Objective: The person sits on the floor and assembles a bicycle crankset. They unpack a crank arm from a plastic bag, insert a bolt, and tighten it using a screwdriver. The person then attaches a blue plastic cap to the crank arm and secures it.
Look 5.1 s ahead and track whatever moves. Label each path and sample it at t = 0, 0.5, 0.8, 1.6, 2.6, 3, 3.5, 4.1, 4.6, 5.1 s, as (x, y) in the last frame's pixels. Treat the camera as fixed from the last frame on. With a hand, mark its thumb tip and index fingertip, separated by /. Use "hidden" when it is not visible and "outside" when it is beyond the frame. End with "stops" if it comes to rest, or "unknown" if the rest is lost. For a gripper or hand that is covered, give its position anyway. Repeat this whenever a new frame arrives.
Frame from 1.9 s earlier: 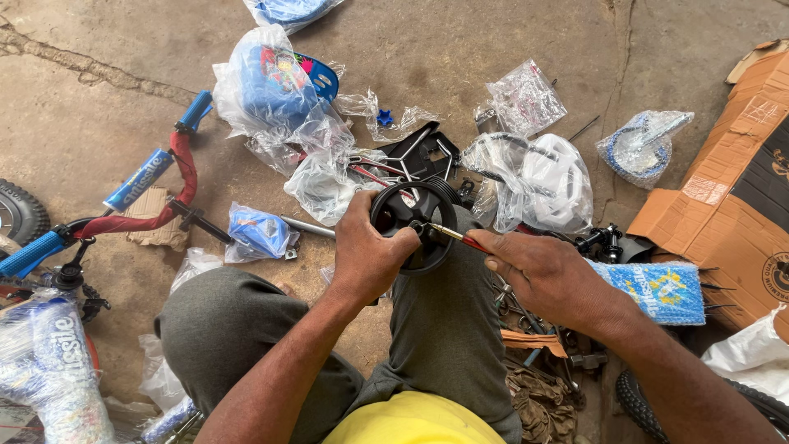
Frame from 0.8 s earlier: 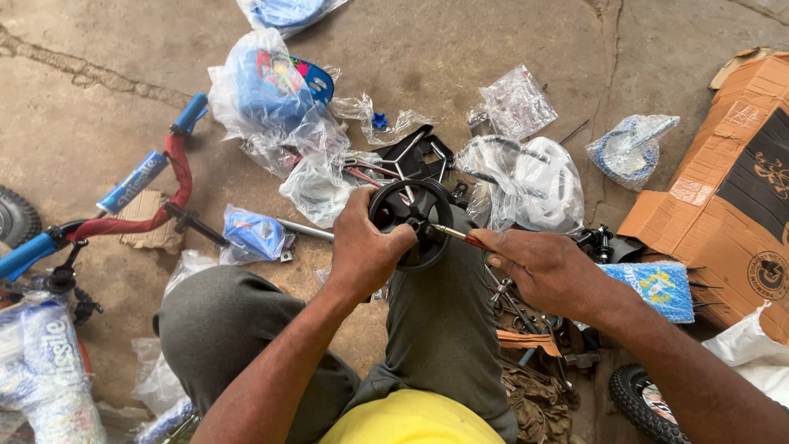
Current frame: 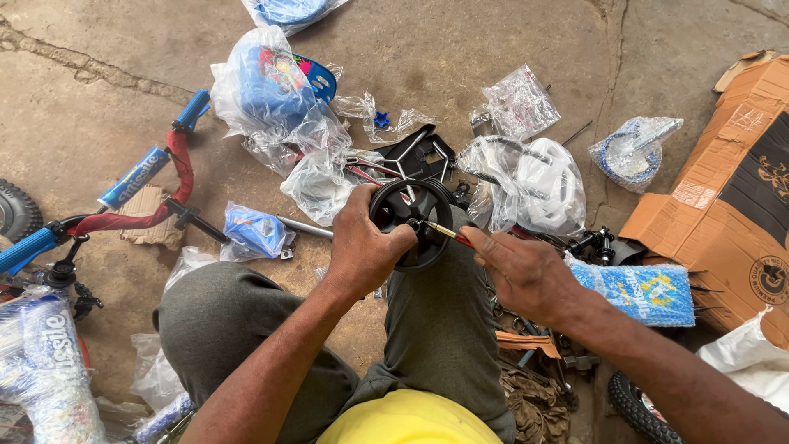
black plastic training wheel: (411, 224) (412, 223) (414, 228) (411, 234) (412, 229) (408, 228) (410, 229) (412, 226) (408, 236) (373, 200)
red-handled screwdriver: (507, 259) (505, 255) (518, 240) (530, 222) (505, 309) (484, 321) (480, 327) (491, 311) (507, 260) (519, 184)
left hand: (405, 231)/(385, 197) (407, 234)/(383, 197) (406, 236)/(386, 199) (408, 243)/(384, 206) (414, 241)/(384, 206) (413, 241)/(380, 207) (415, 243)/(383, 209) (412, 245)/(385, 212) (403, 245)/(380, 209) (360, 212)/(354, 150)
right hand: (484, 263)/(461, 221) (485, 256)/(459, 213) (489, 243)/(460, 225) (488, 228)/(464, 215) (466, 285)/(456, 286) (453, 297)/(444, 294) (454, 298)/(440, 289) (454, 284)/(446, 281) (484, 253)/(463, 228) (487, 187)/(447, 183)

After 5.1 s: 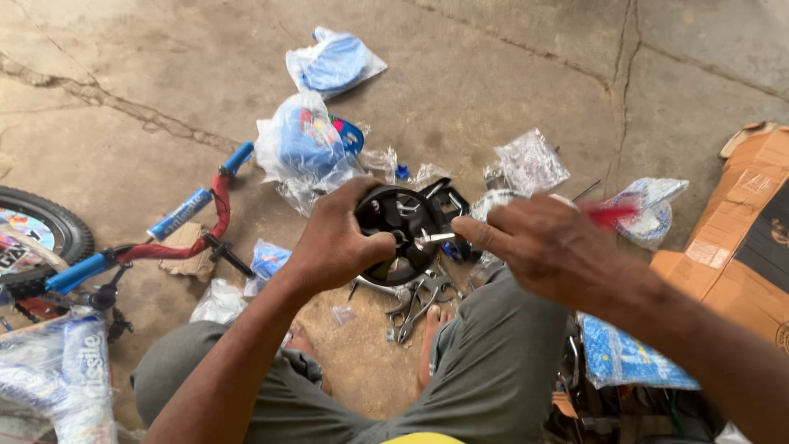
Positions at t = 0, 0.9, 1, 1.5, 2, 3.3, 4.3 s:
black plastic training wheel: (396, 236) (468, 293) (471, 294) (472, 293) (470, 295) (460, 300) (455, 290)
red-handled screwdriver: (524, 227) (519, 199) (511, 204) (495, 204) (488, 213) (534, 233) (542, 218)
left hand: (385, 245)/(381, 193) (462, 297)/(475, 271) (461, 297)/(477, 271) (465, 298)/(470, 269) (468, 300)/(473, 272) (460, 307)/(463, 264) (452, 291)/(459, 250)
right hand: (496, 228)/(461, 224) (510, 264)/(523, 248) (511, 264)/(517, 247) (522, 249)/(517, 237) (508, 262)/(522, 250) (485, 286)/(531, 280) (485, 280)/(527, 266)

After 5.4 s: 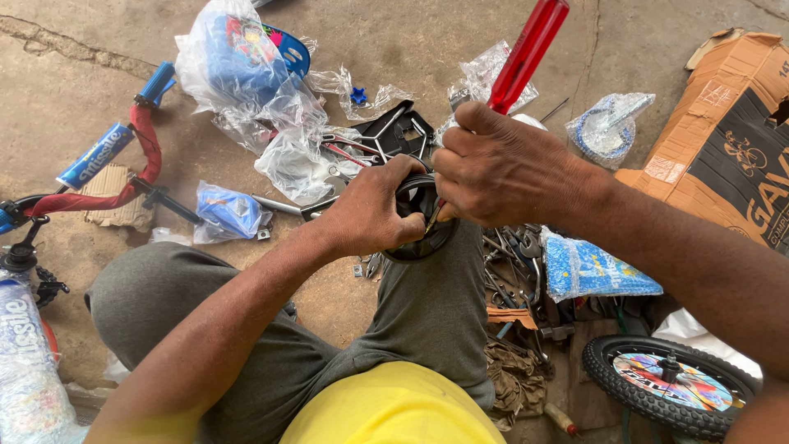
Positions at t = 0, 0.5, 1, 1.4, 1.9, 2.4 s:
black plastic training wheel: (418, 217) (417, 218) (408, 219) (402, 230) (320, 147) (314, 140)
red-handled screwdriver: (491, 121) (499, 132) (487, 133) (499, 184) (413, 44) (418, 67)
left hand: (415, 224)/(416, 175) (410, 224)/(412, 176) (404, 227)/(404, 179) (399, 241)/(401, 192) (316, 142)/(293, 98) (307, 136)/(283, 87)
right hand: (456, 189)/(488, 182) (445, 193)/(478, 186) (430, 202)/(475, 197) (431, 236)/(467, 229) (343, 143)/(394, 119) (339, 143)/(393, 122)

